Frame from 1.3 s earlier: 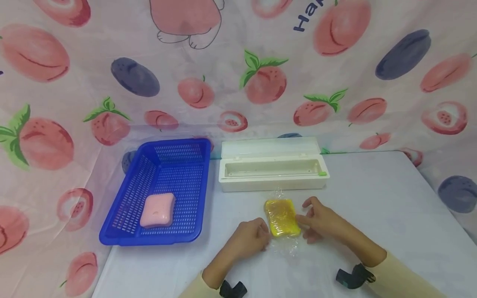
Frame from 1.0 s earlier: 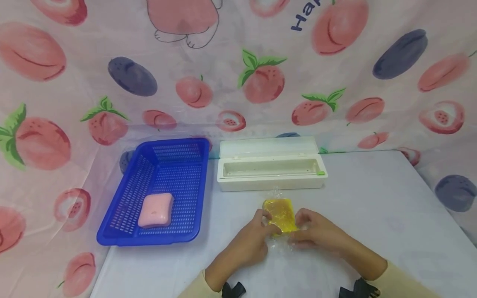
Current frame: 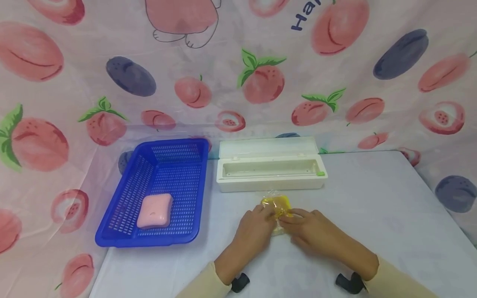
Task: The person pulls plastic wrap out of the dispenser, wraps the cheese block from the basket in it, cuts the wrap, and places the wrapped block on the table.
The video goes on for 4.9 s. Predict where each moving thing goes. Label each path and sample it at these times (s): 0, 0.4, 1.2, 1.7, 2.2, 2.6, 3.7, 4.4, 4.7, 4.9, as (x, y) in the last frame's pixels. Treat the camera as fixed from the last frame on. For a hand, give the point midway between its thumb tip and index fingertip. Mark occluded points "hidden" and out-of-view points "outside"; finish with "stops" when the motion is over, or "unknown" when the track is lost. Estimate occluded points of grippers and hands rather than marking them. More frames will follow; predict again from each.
yellow cheese block in plastic wrap: (277, 214) (277, 215) (278, 228) (275, 228) (274, 227) (276, 225) (281, 242) (316, 220) (353, 208) (359, 208)
left hand: (273, 223) (277, 221) (278, 220) (276, 226) (276, 237) (274, 218) (280, 237) (302, 221) unknown
right hand: (285, 230) (291, 230) (292, 246) (280, 247) (278, 232) (278, 224) (286, 227) (326, 209) (359, 193) (364, 194)

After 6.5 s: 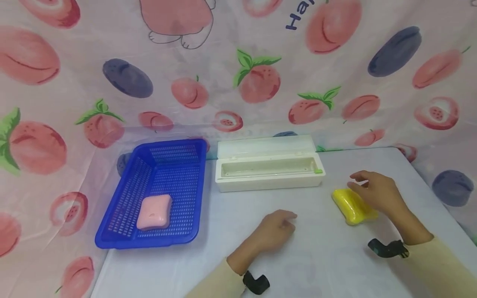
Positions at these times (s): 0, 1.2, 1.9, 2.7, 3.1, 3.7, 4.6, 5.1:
clear plastic wrap sheet: hidden (269, 175) (269, 165) (265, 155) (266, 147) (270, 136) (274, 183) (271, 220)
left hand: (296, 217) (250, 174) (249, 161) (230, 153) (226, 137) (217, 116) (217, 191) (228, 250)
right hand: (348, 182) (291, 175) (293, 162) (297, 139) (302, 124) (325, 103) (344, 186) (332, 245)

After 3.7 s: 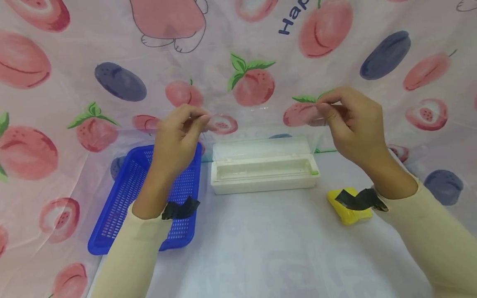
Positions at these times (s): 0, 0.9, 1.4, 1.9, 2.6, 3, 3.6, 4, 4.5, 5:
clear plastic wrap sheet: (264, 139) (267, 187) (265, 224) (269, 233) stops
left hand: (210, 120) (211, 195) (222, 255) (238, 295) (251, 249) (249, 250) (219, 216) (163, 182) (160, 200) (155, 193)
right hand: (317, 107) (336, 190) (325, 248) unknown

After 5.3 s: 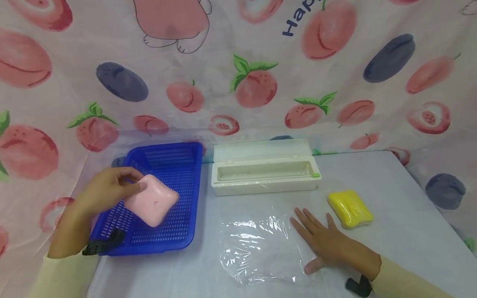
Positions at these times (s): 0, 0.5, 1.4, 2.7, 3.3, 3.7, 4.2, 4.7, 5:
pink cheese block: (151, 200) (247, 228) (271, 232) stops
clear plastic wrap sheet: (268, 236) (268, 236) (268, 236) (269, 235) (268, 222) (268, 218) stops
left hand: (150, 184) (231, 215) (259, 223) (243, 290) (238, 249) (234, 225) (270, 241) (269, 239) (267, 234)

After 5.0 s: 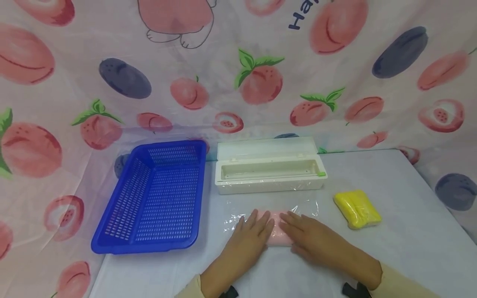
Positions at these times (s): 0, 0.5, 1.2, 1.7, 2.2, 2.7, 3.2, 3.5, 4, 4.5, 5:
pink cheese block: (277, 228) (275, 223) (272, 199) (272, 196) stops
clear plastic wrap sheet: (274, 218) (273, 209) (271, 196) (270, 194) (271, 195) (292, 197) stops
left hand: (271, 233) (270, 222) (264, 194) (263, 191) (263, 190) (269, 188) (303, 169) (316, 172) (318, 175) (313, 172) (276, 175)
right hand: (286, 236) (283, 216) (281, 192) (281, 189) (287, 188) (304, 183) (316, 172) (317, 176) stops

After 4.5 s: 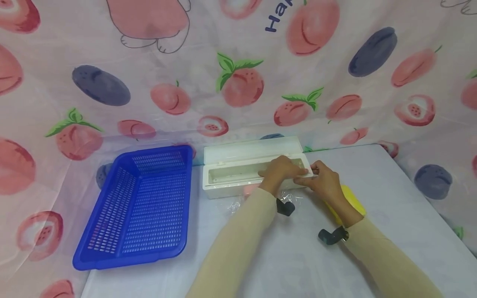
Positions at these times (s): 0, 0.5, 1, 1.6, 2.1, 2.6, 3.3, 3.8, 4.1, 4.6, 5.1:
pink cheese block: (253, 192) (253, 192) (253, 192) (253, 192) (253, 192) (256, 200) (258, 211) (260, 230) (261, 241) (262, 239) (261, 234)
clear plastic wrap sheet: (280, 198) (280, 198) (280, 198) (280, 198) (249, 200) (250, 203) (251, 214) (250, 235) (254, 246) (257, 246) (257, 242)
green cutter slider: (303, 173) hidden hidden (206, 184) stops
left hand: (299, 171) (263, 175) (213, 176) (208, 188) (231, 195) (234, 197) (239, 210) (245, 213) (253, 242) (259, 222) (250, 229)
right hand: (303, 176) (303, 175) (303, 176) (306, 174) (299, 186) (297, 188) (282, 196) (277, 211) (282, 203) (283, 213) (283, 225)

